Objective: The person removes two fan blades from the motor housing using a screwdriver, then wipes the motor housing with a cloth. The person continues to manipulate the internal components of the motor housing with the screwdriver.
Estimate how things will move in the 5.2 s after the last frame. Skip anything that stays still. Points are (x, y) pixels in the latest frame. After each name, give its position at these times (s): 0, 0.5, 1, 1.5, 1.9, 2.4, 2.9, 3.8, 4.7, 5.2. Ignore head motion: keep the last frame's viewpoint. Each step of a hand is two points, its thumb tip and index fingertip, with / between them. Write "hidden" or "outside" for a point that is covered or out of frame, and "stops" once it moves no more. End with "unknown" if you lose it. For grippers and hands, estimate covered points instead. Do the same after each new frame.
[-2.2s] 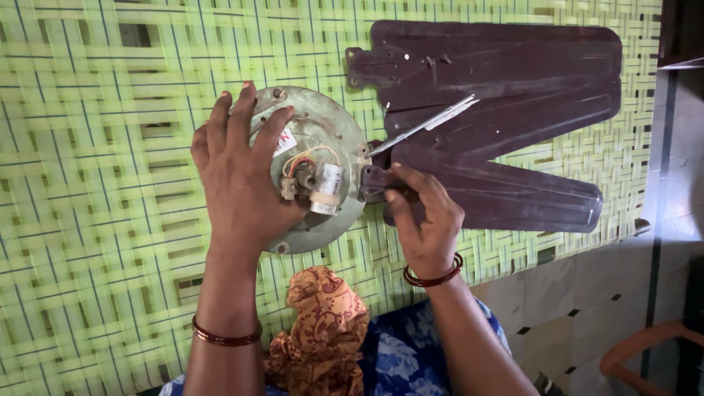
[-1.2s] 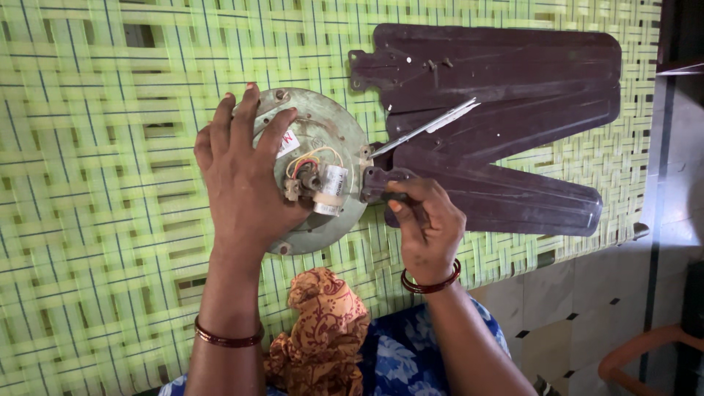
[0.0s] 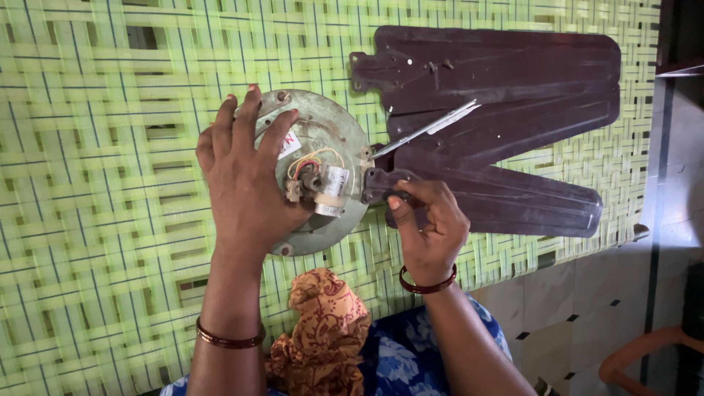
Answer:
right hand: (393, 199)/(401, 185) (398, 196)/(413, 187) (394, 200)/(406, 191) (396, 201)/(411, 186) (391, 200)/(410, 196) (403, 197)/(408, 191) (397, 198)/(404, 191) (390, 205)/(398, 192) (395, 201)/(403, 187) (408, 193)/(400, 181)

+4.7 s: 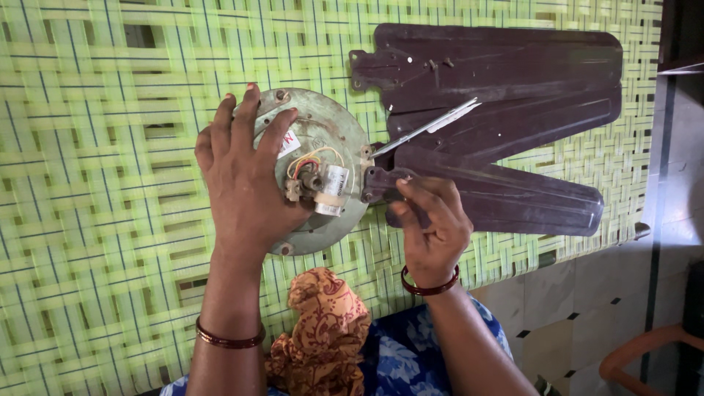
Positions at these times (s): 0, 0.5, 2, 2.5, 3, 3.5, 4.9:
right hand: (394, 200)/(402, 186) (407, 192)/(399, 180) (403, 195)/(405, 179) (407, 193)/(417, 173) (427, 194)/(420, 184) (366, 200)/(379, 194) (367, 200)/(377, 185)

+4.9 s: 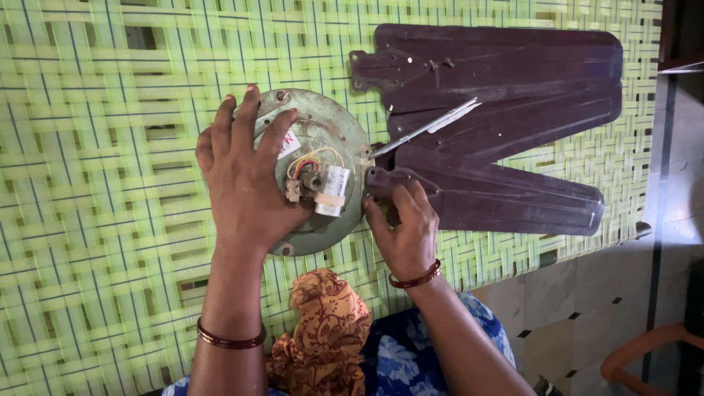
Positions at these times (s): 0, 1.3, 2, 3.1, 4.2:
small dark screw: (371, 197) (391, 196) hidden hidden (460, 67)
small metal washer: hidden (373, 191) (369, 189) hidden (457, 57)
right hand: (368, 200)/(378, 186) (400, 194)/(397, 191) (371, 196)/(376, 186) (453, 60)/(456, 71) (399, 181)/(405, 175)

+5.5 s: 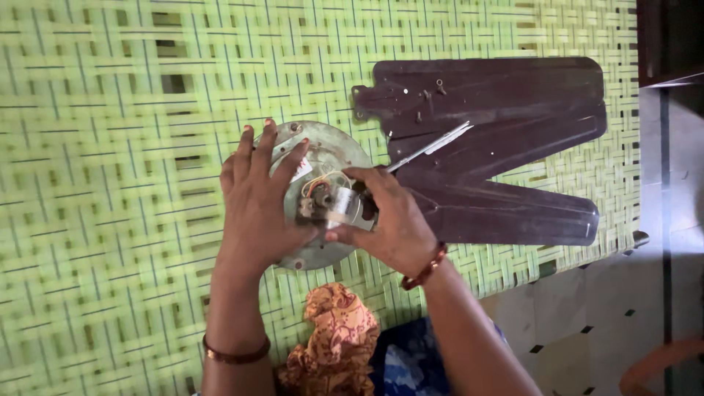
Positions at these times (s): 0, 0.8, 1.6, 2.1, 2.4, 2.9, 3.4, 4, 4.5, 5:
dark brown fan blade: (488, 212) (488, 212) (488, 212) (488, 212) (488, 212) (488, 212) (488, 212) (485, 216) (489, 215) (504, 191)
small dark-handled screwdriver: hidden (394, 176) (390, 185) (386, 187) (383, 202) (382, 195) (377, 200) (410, 171) (445, 167) (442, 155)
left hand: (316, 227)/(304, 146) (309, 252)/(303, 174) (320, 232)/(322, 183) (312, 216)/(282, 215) (325, 220)/(313, 213) (322, 200)/(313, 206) (317, 193)/(310, 200) (322, 199)/(283, 176) (321, 195)/(286, 154) (320, 195)/(288, 150)
right hand: (325, 236)/(346, 170) (391, 173)/(393, 168) (397, 177)/(395, 180) (392, 183)/(387, 181) (376, 198)/(367, 193) (377, 183)/(368, 195) (378, 191)/(370, 187) (385, 211)/(398, 164) (403, 249)/(432, 155) (439, 242)/(430, 154)

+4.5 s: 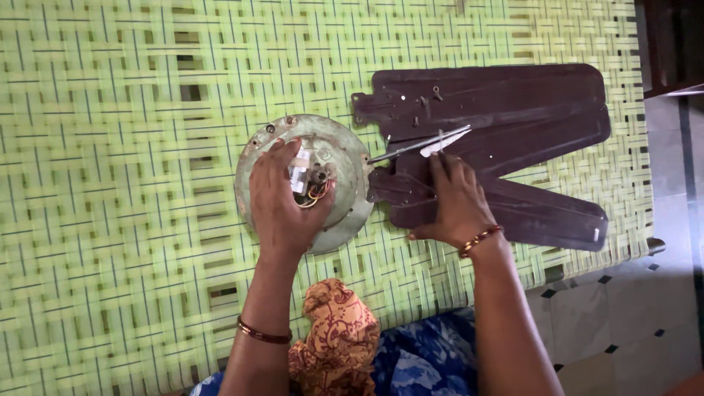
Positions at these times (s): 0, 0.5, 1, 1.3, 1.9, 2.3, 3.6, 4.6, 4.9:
dark brown fan blade: (495, 208) (508, 181) (507, 154) stops
small dark-handled screwdriver: (441, 148) (440, 139) (434, 118) (443, 86) stops
orange patterned cloth: (338, 338) (338, 338) (338, 338) (338, 338) (338, 338) (340, 329) (375, 302) (383, 291) (389, 266)
long silver metal tool: (420, 144) (420, 144) (420, 144) (420, 144) (436, 135) stops
right hand: (410, 241)/(436, 149) (445, 234)/(434, 149) (446, 215)/(437, 138) (435, 149)/(444, 96) (436, 147)/(430, 138) (348, 328)/(336, 276) (346, 185)/(341, 169) (389, 216)/(372, 216) (395, 151)/(397, 148)

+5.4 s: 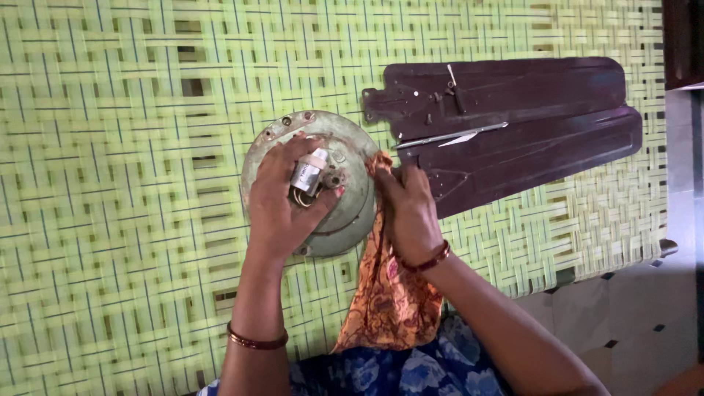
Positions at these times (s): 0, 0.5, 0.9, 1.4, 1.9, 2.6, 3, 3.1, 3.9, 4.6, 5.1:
orange patterned cloth: (391, 284) (397, 280) (402, 298) (385, 297) (398, 278) (393, 292) (380, 305) (393, 293) (386, 291) (397, 284) (413, 281)
left hand: (333, 194)/(313, 147) (333, 191)/(313, 146) (336, 192)/(316, 139) (330, 190)/(312, 132) (356, 193)/(314, 135) (348, 192)/(324, 141) (335, 200)/(316, 145) (343, 200)/(317, 147) (331, 203)/(323, 149) stops
right hand: (388, 193)/(378, 169) (400, 183)/(390, 166) (394, 226)/(388, 228) (372, 232)/(362, 216) (415, 194)/(403, 174) (377, 204)/(367, 183) (371, 252)/(353, 245) (393, 223)/(380, 215) (366, 207)/(355, 183) (401, 198)/(385, 185) (413, 194)/(387, 189)

